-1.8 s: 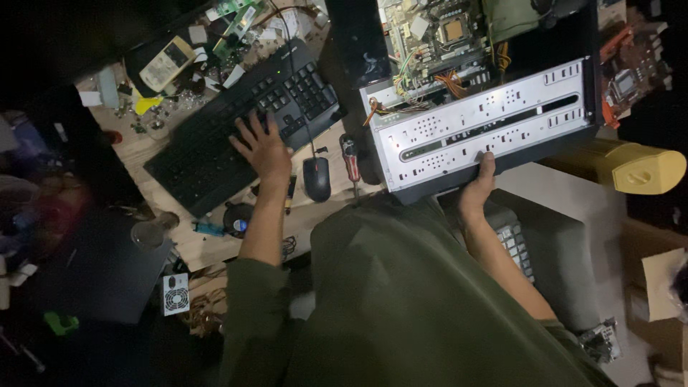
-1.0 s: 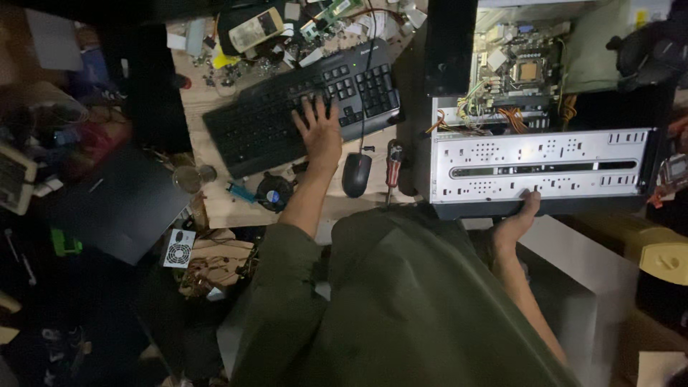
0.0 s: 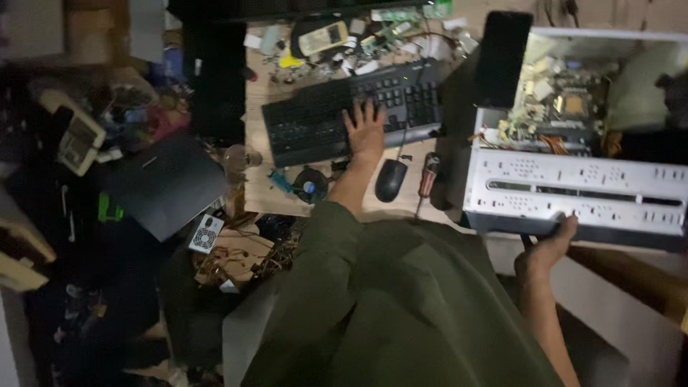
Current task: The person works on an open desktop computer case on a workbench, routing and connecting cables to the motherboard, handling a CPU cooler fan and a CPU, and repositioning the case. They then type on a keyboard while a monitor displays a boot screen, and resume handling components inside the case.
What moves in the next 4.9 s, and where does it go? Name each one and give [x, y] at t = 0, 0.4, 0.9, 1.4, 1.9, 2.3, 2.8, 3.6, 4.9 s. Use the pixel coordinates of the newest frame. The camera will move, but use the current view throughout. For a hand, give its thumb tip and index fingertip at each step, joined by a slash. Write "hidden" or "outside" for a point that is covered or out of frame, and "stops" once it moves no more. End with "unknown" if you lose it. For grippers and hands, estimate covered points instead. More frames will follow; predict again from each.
left hand: [380, 122]/[383, 96] [378, 121]/[383, 90] [380, 119]/[385, 93] [313, 105]/[281, 93] [302, 103]/[262, 89] [299, 99]/[258, 87] [302, 100]/[259, 85] [306, 105]/[261, 89] [309, 117]/[269, 99]
right hand: [575, 220]/[561, 207] [577, 213]/[562, 200] [533, 222]/[576, 217] [361, 141]/[363, 105] [372, 132]/[374, 98] [374, 128]/[383, 90] [376, 125]/[386, 83] [377, 126]/[378, 92] [374, 166]/[381, 133]

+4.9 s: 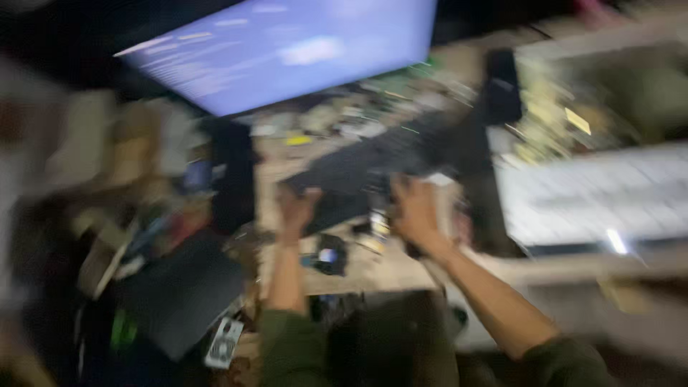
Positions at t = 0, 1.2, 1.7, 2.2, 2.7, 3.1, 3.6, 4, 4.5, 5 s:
left hand: [318, 184]/[278, 178] [502, 250]/[474, 217] [488, 248]/[465, 218] [496, 248]/[473, 217] [514, 250]/[475, 219] [571, 175]/[568, 164] [584, 175]/[560, 170] [593, 179]/[563, 176] [618, 169]/[586, 170] [665, 175]/[648, 156]
right hand: [394, 218]/[393, 183] [551, 307]/[583, 282] [535, 320]/[567, 287] [556, 316]/[591, 290] [621, 322]/[644, 305] outside outside outside outside [556, 151]/[551, 149]

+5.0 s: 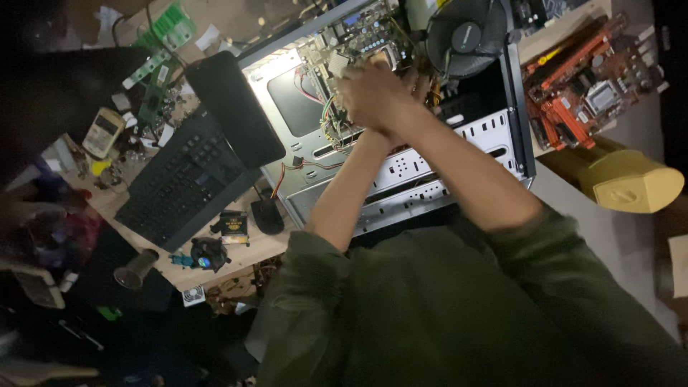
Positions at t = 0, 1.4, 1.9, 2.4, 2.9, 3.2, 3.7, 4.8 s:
copper-topped CPU: [380, 59] hidden hidden hidden hidden hidden [490, 354] outside
left hand: [441, 100]/[437, 66] [368, 87]/[382, 60] [373, 79]/[382, 61] [372, 73]/[367, 63] [350, 277]/[353, 255] [376, 300]/[386, 282] [437, 284]/[437, 281] [428, 300]/[430, 295]
right hand: [345, 97]/[344, 88] [434, 179]/[426, 154] [438, 175]/[431, 152] [440, 174]/[434, 151] [399, 266]/[406, 251] [342, 283]/[344, 277] [316, 303]/[322, 292] [314, 297]/[318, 287]

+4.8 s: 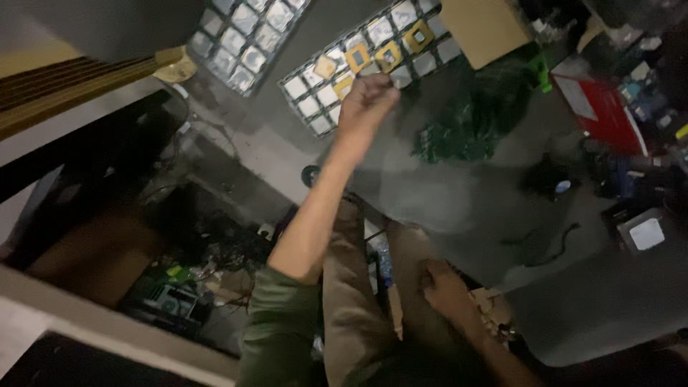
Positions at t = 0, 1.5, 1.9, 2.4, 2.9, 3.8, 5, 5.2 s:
left hand: [390, 94]/[392, 76] outside outside outside outside outside outside outside
right hand: [426, 280]/[422, 261] outside outside outside outside outside outside outside

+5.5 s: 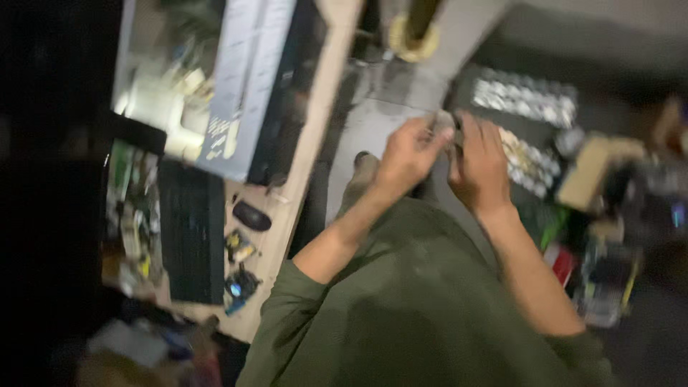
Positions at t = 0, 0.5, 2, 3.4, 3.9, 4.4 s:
silver CPU with paste residue: [443, 125] [246, 57] [227, 50] [219, 48] [213, 45] [213, 45]
left hand: [444, 130]/[437, 111] [255, 58]/[244, 51] [234, 60]/[222, 49] [234, 38]/[225, 48] [242, 36]/[232, 34] [240, 33]/[239, 34]
right hand: [452, 142]/[459, 111] [273, 65]/[251, 21] [273, 33]/[266, 5] [267, 25]/[261, 2] stops

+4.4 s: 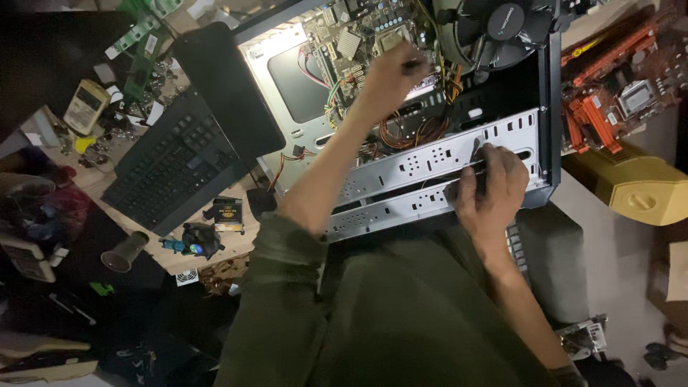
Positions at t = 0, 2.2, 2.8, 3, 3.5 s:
left hand: [427, 69]/[423, 57] [385, 15]/[377, 4] [379, 220]/[374, 190] stops
right hand: [467, 169]/[488, 146] [501, 193]/[491, 169] [370, 221]/[402, 183] [368, 220]/[394, 178] [385, 215]/[388, 184]

